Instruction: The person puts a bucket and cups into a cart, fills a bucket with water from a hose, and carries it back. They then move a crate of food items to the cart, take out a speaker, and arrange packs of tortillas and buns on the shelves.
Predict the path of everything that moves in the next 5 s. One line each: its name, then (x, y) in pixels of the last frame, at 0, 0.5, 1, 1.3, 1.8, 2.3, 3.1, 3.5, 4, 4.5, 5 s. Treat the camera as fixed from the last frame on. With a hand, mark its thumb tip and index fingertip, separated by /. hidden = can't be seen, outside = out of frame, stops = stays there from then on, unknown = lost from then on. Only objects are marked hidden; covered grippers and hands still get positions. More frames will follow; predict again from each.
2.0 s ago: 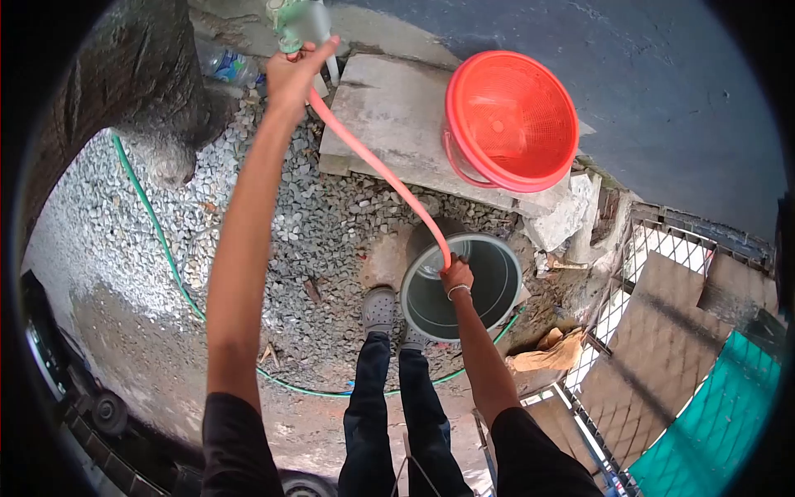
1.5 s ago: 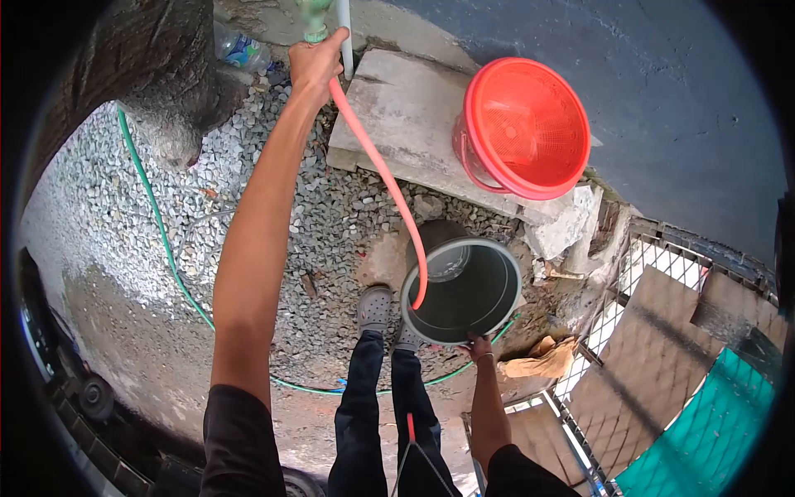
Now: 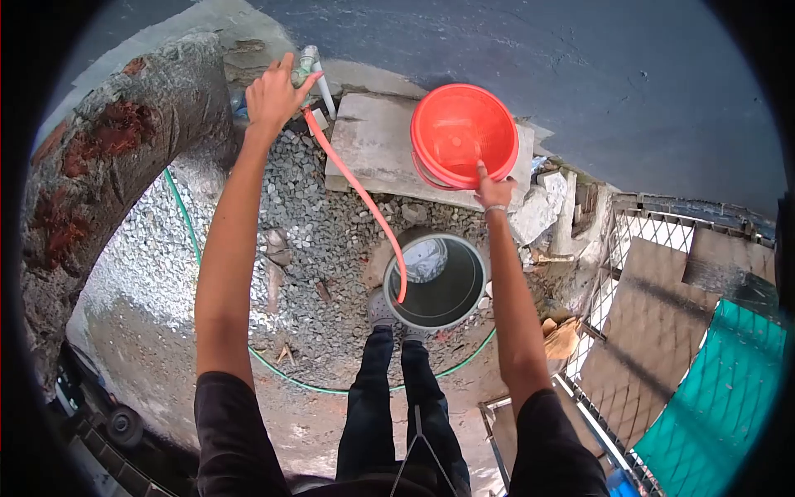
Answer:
red plastic colander: (465, 134) (528, 168) (497, 334) (496, 338) (500, 342) (497, 343) (484, 399) (461, 463) outside outside (546, 495)
left hand: (319, 76)/(290, 63) (360, 223)/(344, 226) (395, 187)/(394, 204) (399, 191)/(389, 209) (362, 167)/(347, 173) (321, 88)/(311, 103) (336, 238)/(329, 238) (417, 487)/(410, 475) outside outside outside
right hand: (482, 163)/(503, 178) (541, 218)/(539, 217) (476, 352)/(474, 349) (482, 357)/(479, 354) (487, 364)/(486, 357) (489, 365)/(488, 357) (476, 418)/(475, 411) (443, 482)/(444, 476) outside outside outside

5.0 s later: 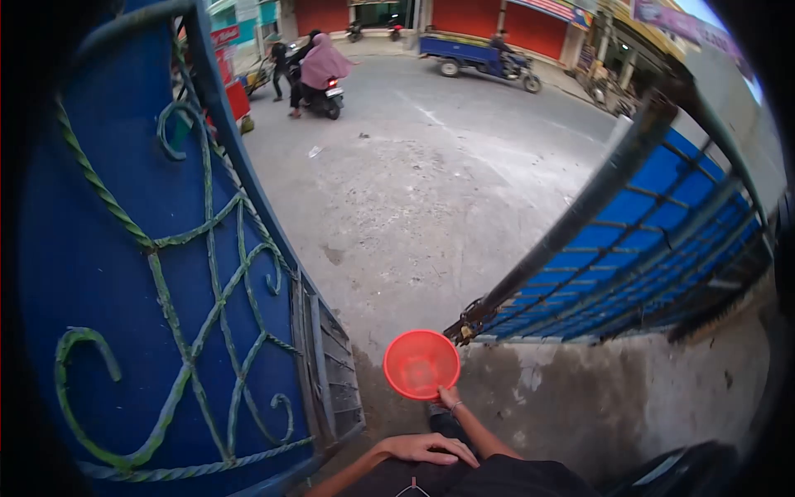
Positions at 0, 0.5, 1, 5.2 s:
red plastic colander: (421, 364) (411, 294) (446, 268) (182, 108)
left hand: (455, 463)/(474, 465) (376, 274)/(386, 279) (368, 255)/(368, 264) (154, 150)/(154, 152)
right hand: (439, 386)/(436, 391) (424, 300)/(422, 305) (438, 267)/(432, 273) (176, 106)/(177, 108)

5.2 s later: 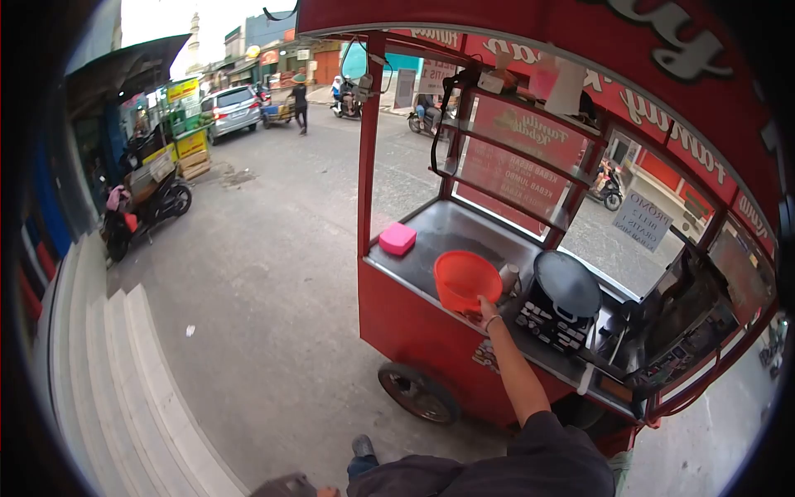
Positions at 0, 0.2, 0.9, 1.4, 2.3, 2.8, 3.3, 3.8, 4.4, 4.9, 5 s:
red plastic colander: (467, 281) (473, 263) stops
white tissue: hidden hidden hidden (498, 32) (312, 218) (440, 390) (664, 388) (657, 376) (608, 422) (539, 432) (529, 433)
left hand: (326, 470)/(328, 477) (291, 367)/(296, 369) unknown
right hand: (477, 293)/(472, 298) (482, 257)/(502, 255) unknown

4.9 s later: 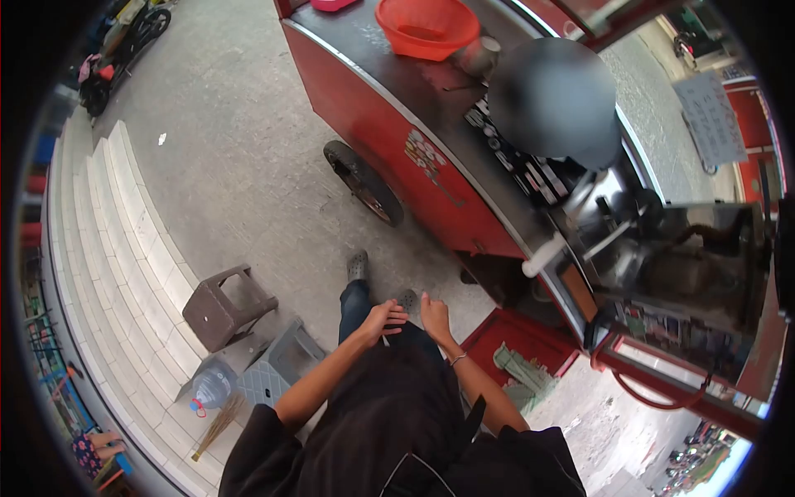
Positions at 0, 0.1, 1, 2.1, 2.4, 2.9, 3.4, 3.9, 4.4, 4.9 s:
white tissue: (458, 292) (451, 284) (414, 243) hidden hidden hidden hidden hidden hidden hidden
left hand: (394, 300)/(404, 310) (388, 286)/(393, 291) (395, 256)/(391, 253) (201, 241)/(206, 245) (177, 228)/(183, 236) (132, 177)/(138, 177) (92, 102)/(93, 102) (110, 83)/(110, 87) (101, 48)/(102, 48) unknown
right hand: (426, 293)/(429, 310) (421, 277)/(423, 290) (422, 235)/(420, 235) (314, 213)/(316, 220) (231, 163)/(240, 166) (155, 104)/(168, 103) (148, 55)/(150, 61) (139, 29)/(142, 30) (148, 18)/(150, 18) (139, 3)/(141, 4)

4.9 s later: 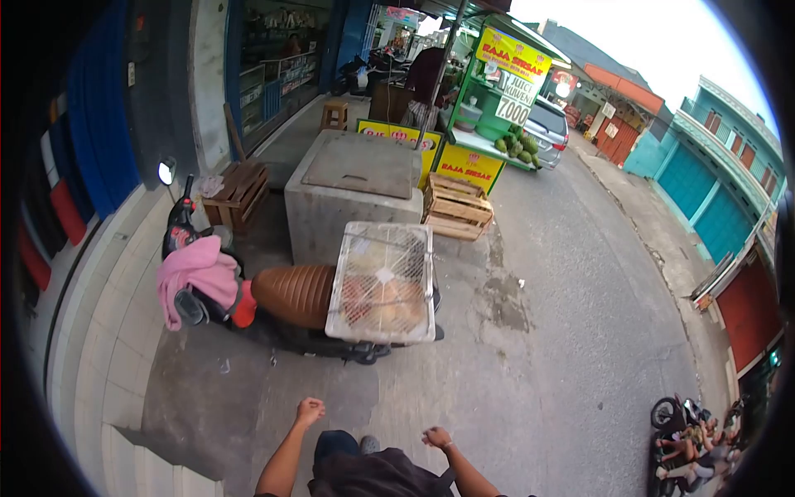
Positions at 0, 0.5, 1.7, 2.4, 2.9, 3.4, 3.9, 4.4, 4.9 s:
dark bungee cord: (380, 304) (380, 304) (380, 304) (443, 296) hidden hidden hidden hidden hidden
dark bungee cord: (386, 244) (386, 244) (386, 244) (386, 244) (386, 244) (385, 248) (377, 160) (488, 284) hidden
left hand: (321, 403)/(322, 402) (342, 323)/(341, 321) (324, 337)/(324, 339) (406, 235)/(401, 225) (329, 259)/(333, 273) (347, 254)/(351, 261) (360, 164)/(363, 167) (345, 243)/(340, 249) (341, 271)/(336, 281)
right hand: (425, 433)/(424, 436) (452, 377)/(452, 380) (417, 256)/(434, 243) (463, 267)/(457, 275) (445, 309)/(445, 320) (427, 262)/(430, 268) (413, 240)/(433, 227) (482, 285)/(479, 288) (431, 272)/(433, 278)

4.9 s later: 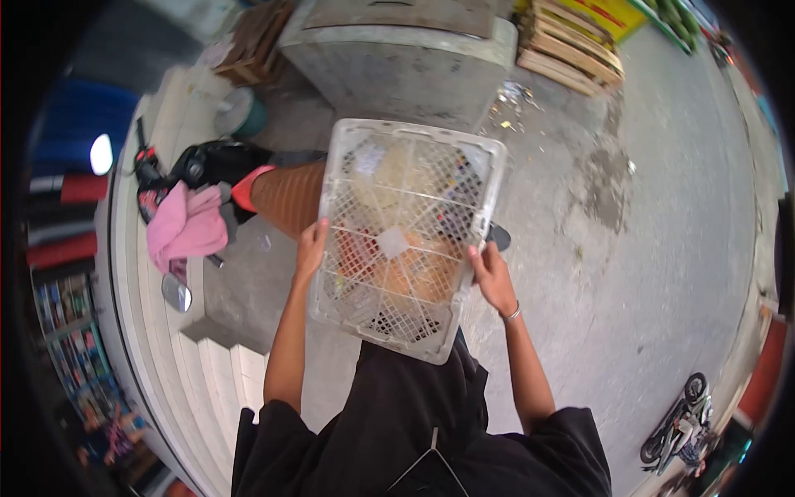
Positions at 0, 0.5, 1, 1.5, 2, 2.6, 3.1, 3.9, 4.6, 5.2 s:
white plastic crate of food: (400, 240) (378, 284) (338, 341) (257, 414) (278, 468) outside (291, 486) (285, 476) (287, 480) (292, 479)
left hand: (325, 220)/(327, 224) (306, 294)/(314, 306) (309, 392)/(324, 378) (304, 452)/(317, 438) unknown
right hand: (475, 250)/(479, 250) (438, 261)/(445, 257) (350, 293)/(339, 262) (214, 394)/(210, 382) unknown

